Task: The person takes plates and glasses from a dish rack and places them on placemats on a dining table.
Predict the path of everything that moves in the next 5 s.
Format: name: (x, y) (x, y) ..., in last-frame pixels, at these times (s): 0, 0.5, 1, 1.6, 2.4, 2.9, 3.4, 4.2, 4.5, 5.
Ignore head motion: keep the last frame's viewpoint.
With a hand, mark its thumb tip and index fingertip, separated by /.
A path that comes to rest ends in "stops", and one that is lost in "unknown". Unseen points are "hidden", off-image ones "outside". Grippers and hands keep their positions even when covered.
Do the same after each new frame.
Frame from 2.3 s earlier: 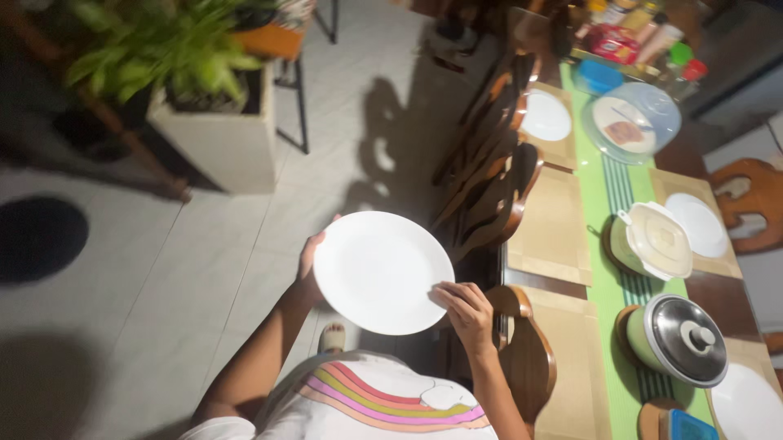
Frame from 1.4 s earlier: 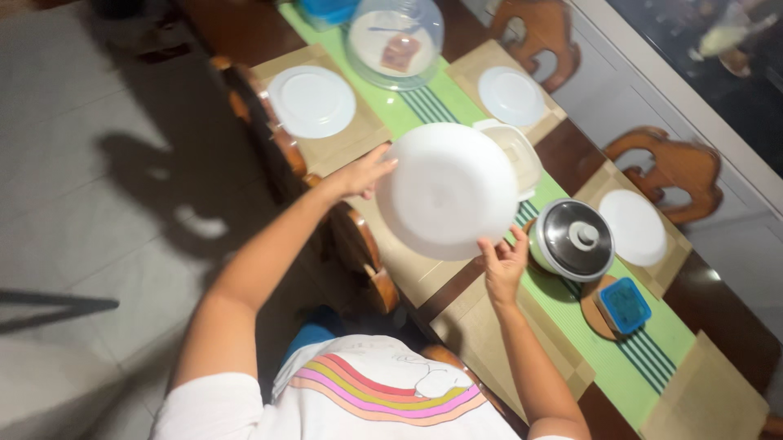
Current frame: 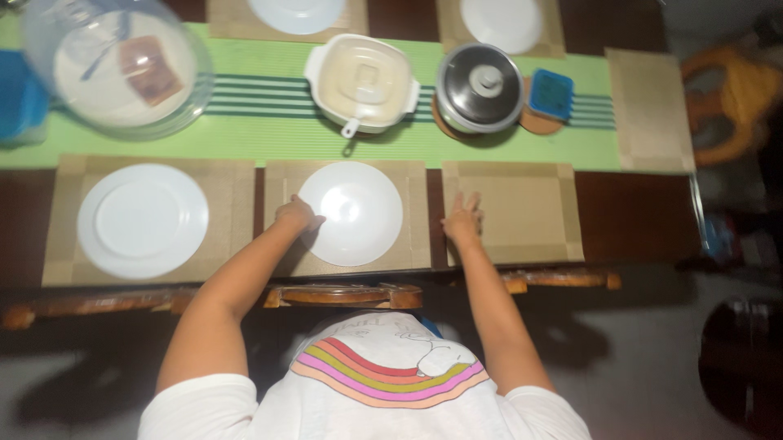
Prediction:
left hand: (326, 218)/(293, 194) (374, 200)/(349, 175) (587, 262)/(588, 237) (701, 287)/(707, 301) outside outside outside outside outside outside
right hand: (437, 215)/(459, 183) (470, 248)/(491, 212) (560, 263)/(580, 231) (761, 413)/(744, 385) outside outside outside outside outside outside

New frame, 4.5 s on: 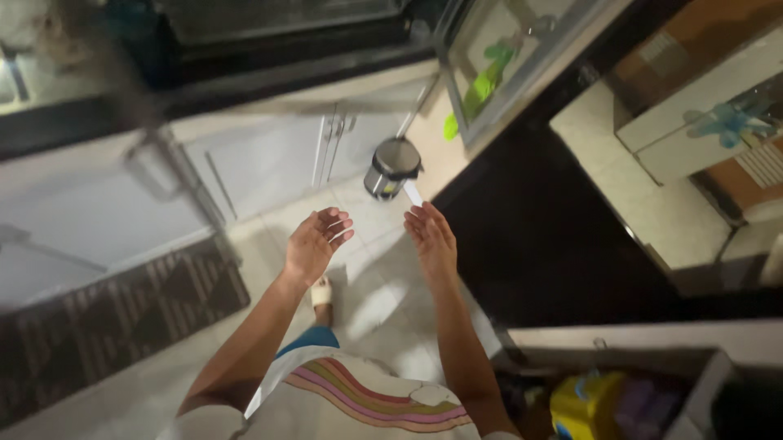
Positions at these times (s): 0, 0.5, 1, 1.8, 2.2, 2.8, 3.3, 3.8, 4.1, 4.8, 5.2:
white plate with fluted rim: hidden hidden outside outside outside (381, 44) (338, 308) outside outside outside outside
left hand: (314, 213)/(334, 213) (383, 24)/(385, 12) outside outside outside (334, 94)/(329, 83) (347, 378)/(328, 355) outside outside outside outside
right hand: (433, 220)/(425, 205) (449, 12)/(440, 0) outside outside outside outside (311, 244)/(307, 255) (187, 434)/outside outside outside outside

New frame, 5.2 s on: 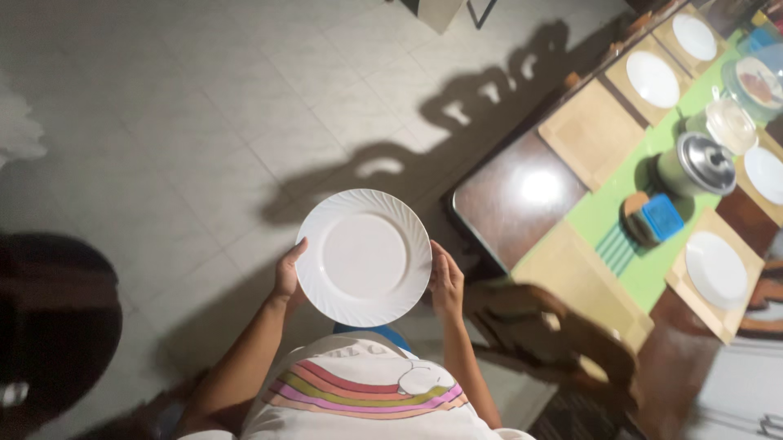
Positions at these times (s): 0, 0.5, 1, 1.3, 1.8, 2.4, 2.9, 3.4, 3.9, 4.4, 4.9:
white plate with fluted rim: (363, 257) (377, 142) (433, 82) (484, 83) (635, 133) (565, 170) (553, 175) (553, 175) (550, 175) (562, 160) (562, 160)
left hand: (303, 240)/(326, 236) (337, 77)/(341, 71) outside outside outside/(682, 8) (604, 107)/(606, 121) (596, 127)/(588, 128) (587, 120)/(598, 127) (585, 120)/(593, 124) (633, 94)/(637, 114) (504, 181)/(490, 187)
right hand: (440, 258)/(431, 245) (444, 116)/(441, 96) (490, 45)/(489, 28) (534, 41)/(537, 31) (626, 105)/(628, 102) (591, 135)/(594, 154) (583, 135)/(584, 154) (581, 136)/(586, 157) (579, 141)/(585, 161) (516, 160)/(515, 175) (358, 181)/(362, 190)

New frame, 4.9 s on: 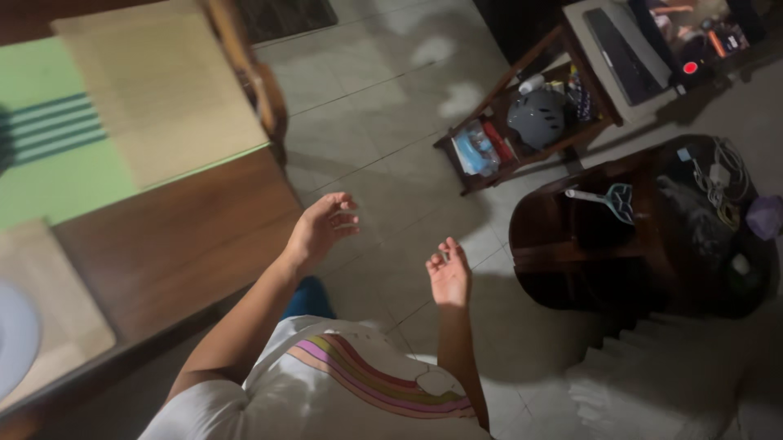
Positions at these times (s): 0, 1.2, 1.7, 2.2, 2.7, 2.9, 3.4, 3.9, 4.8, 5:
left hand: (331, 198)/(346, 198) outside outside outside outside outside outside outside outside outside
right hand: (455, 250)/(449, 241) outside outside outside outside outside outside outside outside outside

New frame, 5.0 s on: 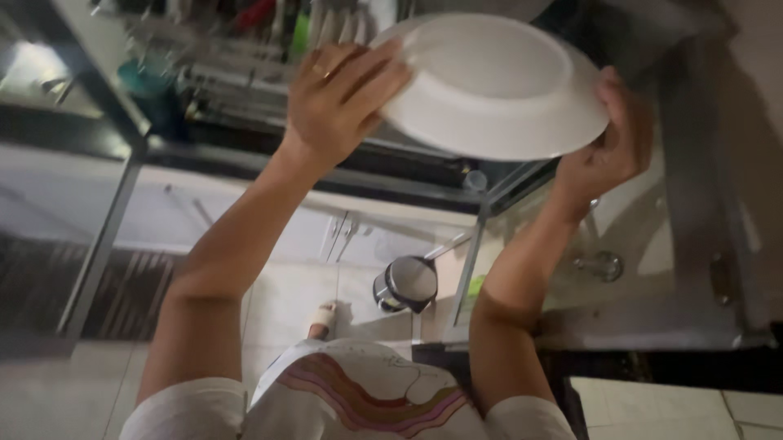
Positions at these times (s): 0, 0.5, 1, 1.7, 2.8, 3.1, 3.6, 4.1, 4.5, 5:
white plate with fluted rim: (492, 87) (244, 320) outside outside hidden hidden hidden hidden hidden hidden
left hand: (383, 93)/(400, 70) (161, 317)/(165, 316) outside outside unknown
right hand: (589, 101)/(604, 82) (339, 243)/(341, 248) (63, 419)/(49, 411) outside unknown

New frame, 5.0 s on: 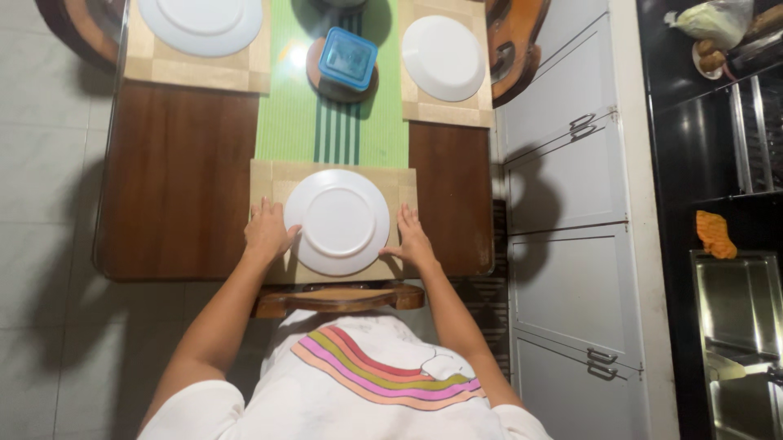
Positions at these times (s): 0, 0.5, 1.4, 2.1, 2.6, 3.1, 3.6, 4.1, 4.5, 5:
left hand: (300, 228)/(277, 205) (363, 222)/(349, 192) outside outside outside outside outside outside outside outside
right hand: (380, 255)/(401, 207) (413, 257)/(427, 236) outside outside outside outside outside outside outside outside

